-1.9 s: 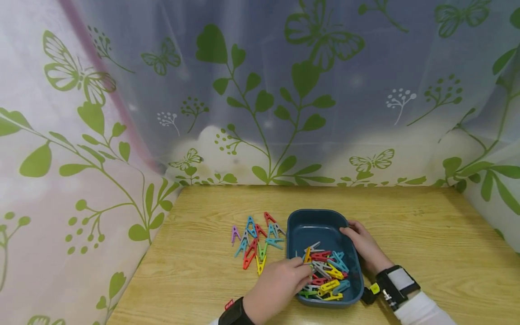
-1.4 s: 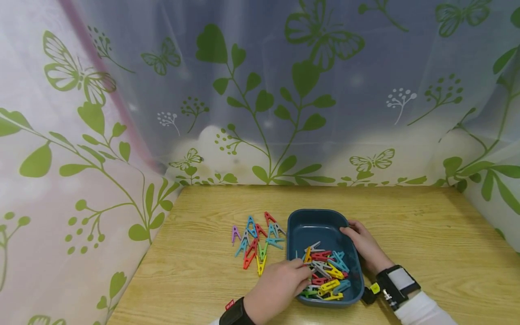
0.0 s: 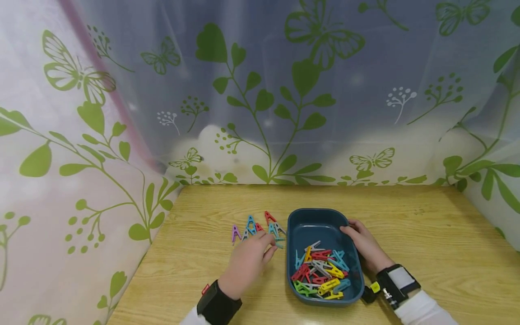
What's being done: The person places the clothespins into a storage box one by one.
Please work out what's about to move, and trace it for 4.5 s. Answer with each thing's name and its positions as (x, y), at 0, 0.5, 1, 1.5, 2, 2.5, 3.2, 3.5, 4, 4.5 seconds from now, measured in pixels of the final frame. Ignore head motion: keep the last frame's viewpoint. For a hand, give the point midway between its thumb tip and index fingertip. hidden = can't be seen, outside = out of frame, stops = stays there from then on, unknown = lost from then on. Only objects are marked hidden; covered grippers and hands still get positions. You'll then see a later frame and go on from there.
yellow clothespin: (261, 265) (261, 265) (261, 265) (262, 267) (266, 266) (270, 266) (270, 268) (272, 270) (272, 269) (271, 261)
left hand: (275, 244) (259, 247) (256, 251) (256, 254) (259, 255) (262, 257) (263, 259) (269, 262) (269, 262) (267, 254)

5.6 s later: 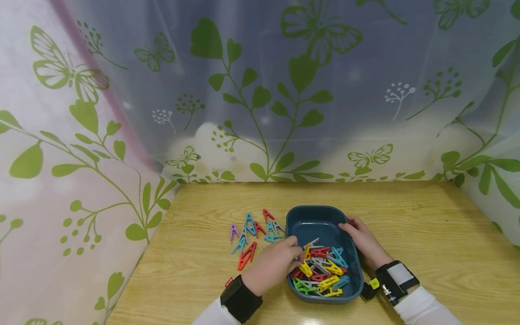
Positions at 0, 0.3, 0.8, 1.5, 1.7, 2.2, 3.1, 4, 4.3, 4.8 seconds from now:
light green clothespin: (263, 255) (263, 255) (263, 255) (265, 257) (263, 256) (264, 250) (306, 260) (310, 272) stops
left hand: (299, 258) (299, 257) (268, 237) (262, 245) (261, 246) (258, 240) (298, 253) (304, 262) stops

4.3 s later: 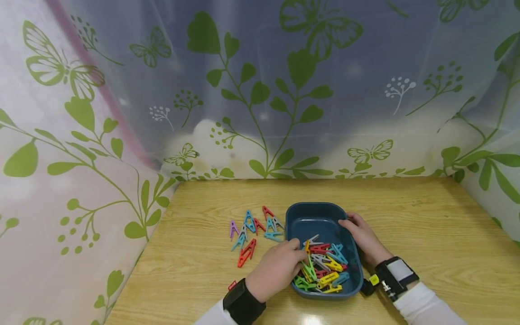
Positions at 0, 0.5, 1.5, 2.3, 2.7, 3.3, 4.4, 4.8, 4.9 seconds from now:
red clothespin: (249, 247) (249, 247) (253, 244) (255, 246) (257, 246) (265, 232) (307, 251) stops
left hand: (303, 259) (301, 257) (256, 245) (253, 248) (254, 246) (264, 232) (300, 251) stops

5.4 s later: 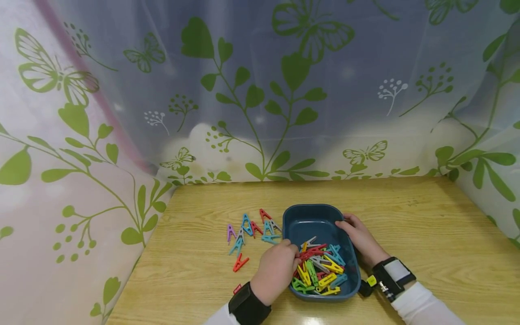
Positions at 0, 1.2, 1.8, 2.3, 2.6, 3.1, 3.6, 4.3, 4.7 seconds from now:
red clothespin: (241, 263) (241, 263) hidden hidden hidden (256, 241) (283, 241) (308, 261) (307, 263)
left hand: (296, 255) (281, 243) (251, 250) (245, 253) (244, 252) (256, 240) (284, 237) (308, 254) (307, 256)

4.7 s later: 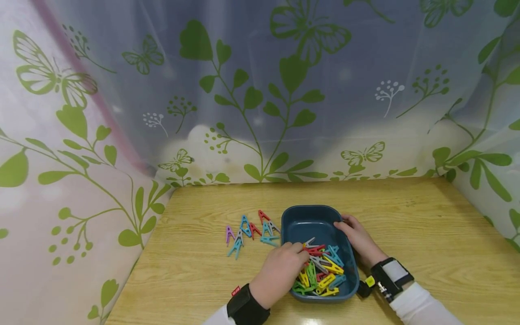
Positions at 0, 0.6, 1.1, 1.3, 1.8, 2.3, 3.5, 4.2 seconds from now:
left hand: (305, 257) (305, 259) (305, 259) (305, 259) (305, 258) (303, 254) (273, 239) (274, 239)

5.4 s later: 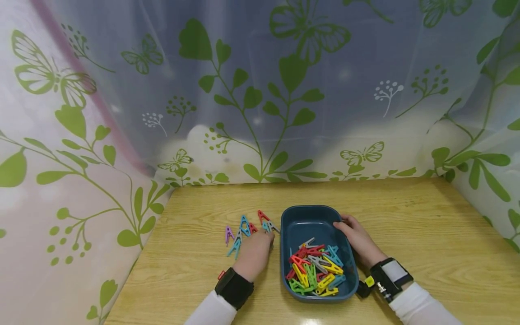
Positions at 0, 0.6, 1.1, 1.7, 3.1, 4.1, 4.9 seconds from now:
left hand: (270, 239) (280, 231) (298, 245) (302, 256) (305, 261) (247, 237) (234, 245)

